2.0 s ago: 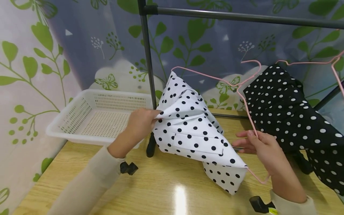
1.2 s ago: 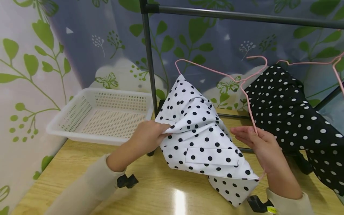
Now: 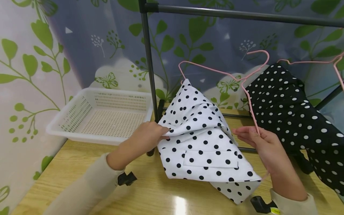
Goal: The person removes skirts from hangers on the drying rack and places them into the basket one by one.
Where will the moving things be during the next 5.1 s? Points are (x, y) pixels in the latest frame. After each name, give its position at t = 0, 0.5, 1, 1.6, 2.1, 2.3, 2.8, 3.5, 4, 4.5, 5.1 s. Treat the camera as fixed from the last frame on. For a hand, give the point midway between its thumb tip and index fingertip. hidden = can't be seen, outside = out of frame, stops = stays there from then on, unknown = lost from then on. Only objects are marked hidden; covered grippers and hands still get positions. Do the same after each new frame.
white skirt with black polka dots: (201, 141) (197, 135) (195, 134) (200, 141) (201, 143) (202, 143) (199, 142) (196, 135) (198, 140) (202, 147) (203, 149)
left hand: (167, 137) (162, 127) (160, 127) (166, 142) (170, 151) (171, 149) (165, 138) (160, 131) (163, 140) (166, 155) (168, 156)

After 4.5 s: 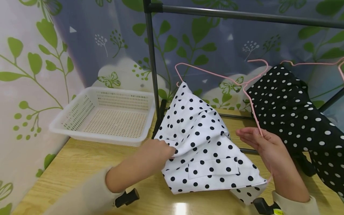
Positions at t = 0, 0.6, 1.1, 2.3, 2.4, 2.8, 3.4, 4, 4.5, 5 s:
white skirt with black polka dots: (203, 147) (204, 149) (196, 144) (192, 132) (194, 133) (209, 137) (202, 136) (198, 127) (200, 126) (209, 136)
pink wire hanger: (250, 100) (251, 100) (250, 100) (257, 103) (258, 103) (265, 99) (259, 100) (262, 101) (267, 103) (267, 101)
left hand: (167, 155) (169, 155) (159, 141) (155, 133) (157, 136) (163, 145) (160, 135) (157, 118) (159, 118) (161, 132)
right hand: (243, 128) (243, 129) (241, 130) (252, 134) (252, 133) (254, 127) (248, 130) (253, 132) (257, 133) (256, 128)

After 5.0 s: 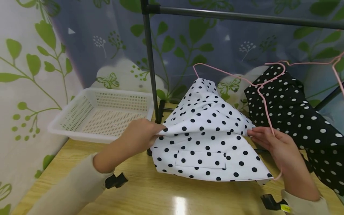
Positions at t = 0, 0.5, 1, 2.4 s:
white skirt with black polka dots: (206, 135) (210, 136) (206, 137) (199, 137)
pink wire hanger: (264, 100) (265, 100) (265, 101) (272, 102)
left hand: (160, 132) (164, 148) (159, 130) (150, 111)

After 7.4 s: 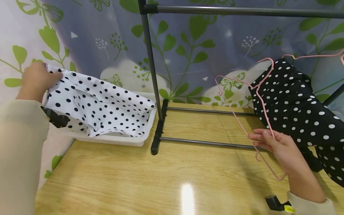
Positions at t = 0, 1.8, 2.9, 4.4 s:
white skirt with black polka dots: (99, 105) (124, 114) (124, 114) (109, 111)
pink wire hanger: (262, 102) (253, 104) (252, 106) (245, 102)
left hand: (61, 76) (108, 103) (121, 117) (118, 59)
right hand: (253, 130) (246, 133) (245, 133) (239, 130)

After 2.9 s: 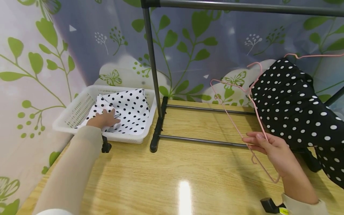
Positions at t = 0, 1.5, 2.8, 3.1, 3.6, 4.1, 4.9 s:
white skirt with black polka dots: (124, 111) (108, 108) stops
pink wire hanger: (254, 105) (247, 102) (243, 102) (244, 102) (243, 102) (242, 100) (244, 95)
left hand: (120, 114) (118, 54) (139, 54) (143, 55) (152, 57) (156, 61) (157, 62)
right hand: (246, 132) (240, 130) (238, 130) (238, 130) (238, 130) (236, 130) (237, 126)

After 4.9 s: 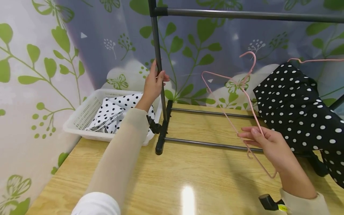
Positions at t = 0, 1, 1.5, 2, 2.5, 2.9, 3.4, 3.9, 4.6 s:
pink wire hanger: (248, 98) (243, 68) (237, 55) (226, 47) (213, 43) (199, 42) (184, 49) (182, 56) (186, 56)
right hand: (241, 128) (233, 106) (228, 96) (221, 88) (210, 80) (200, 78) (191, 83) (190, 88) (201, 87)

